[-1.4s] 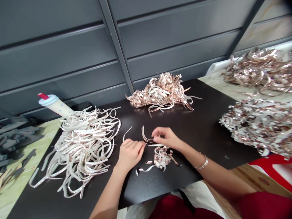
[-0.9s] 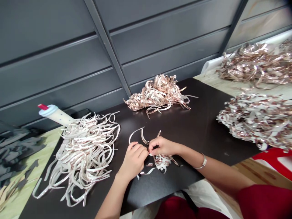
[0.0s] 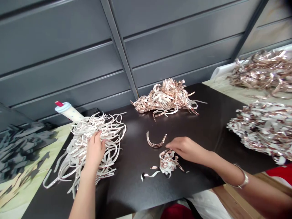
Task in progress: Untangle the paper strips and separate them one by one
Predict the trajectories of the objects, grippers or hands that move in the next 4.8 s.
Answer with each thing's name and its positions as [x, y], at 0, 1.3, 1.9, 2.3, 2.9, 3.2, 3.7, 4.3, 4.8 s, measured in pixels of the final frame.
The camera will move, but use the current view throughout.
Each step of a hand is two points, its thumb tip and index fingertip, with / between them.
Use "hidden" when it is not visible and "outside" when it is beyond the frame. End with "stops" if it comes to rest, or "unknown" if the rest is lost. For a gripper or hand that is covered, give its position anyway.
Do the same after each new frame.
white and rose-gold paper strip: [156, 145] [155, 147] [151, 143] [160, 143] [161, 143] [161, 142] [159, 142] [155, 138] [154, 137]
curved white and rose-gold paper strip: [155, 147] [154, 146] [149, 139] [160, 142] [162, 144] [162, 144] [160, 145] [158, 145] [156, 147]
left hand: [106, 138]/[104, 132] [151, 148]/[152, 143] [153, 145]/[155, 146] [156, 143]/[158, 145] [157, 142]/[158, 145] [157, 143]/[158, 145] [155, 141]/[156, 143] [148, 139]/[149, 141] [147, 139]/[148, 140]

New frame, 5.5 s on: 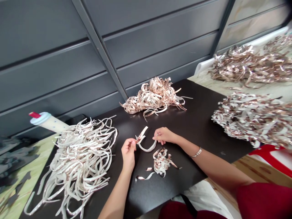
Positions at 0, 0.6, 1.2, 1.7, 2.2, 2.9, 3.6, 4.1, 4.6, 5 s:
white and rose-gold paper strip: [141, 135] [144, 139] [132, 146] [137, 160] [150, 170] [154, 170] [156, 172] [150, 172] [141, 138] [142, 140]
curved white and rose-gold paper strip: [148, 150] [137, 142] stops
left hand: [135, 140]/[135, 141] [135, 143]/[137, 144] [145, 144]/[145, 152] [144, 145]/[147, 150] [148, 148]/[151, 149] [149, 149]/[153, 152] [149, 150]/[153, 155] [148, 148]/[150, 154] [148, 146]/[150, 156] [151, 150]/[151, 158]
right hand: [152, 138]/[156, 139] [153, 132]/[150, 131] [149, 151]/[145, 149] [149, 143]/[146, 145] [150, 145]/[151, 149] [151, 146]/[152, 151] [151, 147]/[153, 151] [148, 145]/[150, 148] [148, 149]/[152, 151] [148, 149]/[152, 152]

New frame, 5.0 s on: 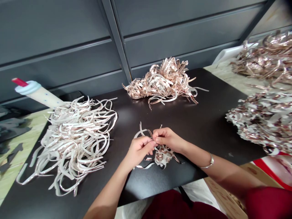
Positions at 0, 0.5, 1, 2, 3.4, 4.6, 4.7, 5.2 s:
white and rose-gold paper strip: [146, 130] [150, 126] [149, 120] [143, 132] [144, 134] [152, 136] [152, 137] [148, 135]
left hand: [156, 143]/[154, 150] [150, 141]/[153, 148] [149, 140]/[153, 148] [154, 147]/[152, 135] [146, 139]/[146, 136] [152, 142]/[150, 150] [151, 141]/[150, 149] [148, 142]/[151, 133]
right hand: [154, 141]/[156, 144] [160, 132]/[156, 138] [156, 135]/[158, 139] [157, 136]/[150, 135] [163, 132]/[162, 132] [150, 140]/[155, 139] [151, 136]/[155, 136] [151, 138]/[148, 131]

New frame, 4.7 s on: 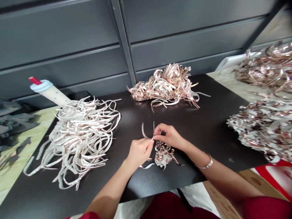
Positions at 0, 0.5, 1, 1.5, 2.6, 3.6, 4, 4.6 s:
white and rose-gold paper strip: [153, 137] [149, 135] [147, 135] [147, 132] [151, 140] [153, 137] [155, 133] [150, 123]
left hand: [153, 141]/[151, 149] [150, 142]/[153, 134] [151, 139]/[152, 131] [145, 135]/[149, 131] [128, 142]/[133, 145] [150, 139]/[149, 137] [149, 137]/[151, 138] [141, 132]/[146, 134]
right hand: [153, 136]/[156, 136] [152, 138]/[150, 131] [158, 135]/[153, 126] [159, 136]/[149, 130] [167, 141]/[160, 143] [160, 128]/[156, 128] [161, 129]/[158, 127] [160, 128]/[158, 123]

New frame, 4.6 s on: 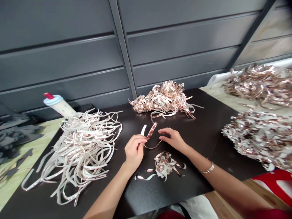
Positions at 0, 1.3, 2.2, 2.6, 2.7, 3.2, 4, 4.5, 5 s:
white and rose-gold paper strip: [150, 133] [148, 174] [155, 190] [137, 146] [145, 144] [147, 145] [140, 141] [146, 141] [145, 145]
left hand: [143, 141]/[147, 142] [144, 151]/[146, 157] [150, 159]/[151, 162] [150, 148]/[150, 159] [150, 148]/[150, 159] [152, 156]/[151, 164] [151, 150]/[148, 158] [154, 155]/[148, 162] [151, 157]/[155, 165]
right hand: [160, 137]/[158, 133] [151, 151]/[155, 154] [154, 152]/[158, 157] [153, 159]/[158, 164] [152, 160]/[155, 165] [152, 162]/[156, 167] [151, 157]/[153, 158] [150, 156]/[151, 159] [156, 159]/[157, 161]

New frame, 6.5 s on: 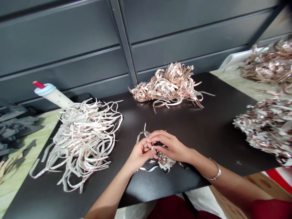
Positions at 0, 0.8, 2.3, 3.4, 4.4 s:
white and rose-gold paper strip: [145, 133] [144, 137] [154, 139] [155, 144] [148, 140]
left hand: [158, 151]/[153, 145] [154, 149]/[149, 141] [150, 147]/[149, 146] [152, 151]/[149, 162] [149, 142]/[150, 137]
right hand: [156, 147]/[150, 144] [160, 145]/[147, 141] [174, 134]/[178, 135] [155, 143]/[158, 142] [156, 143]/[149, 136]

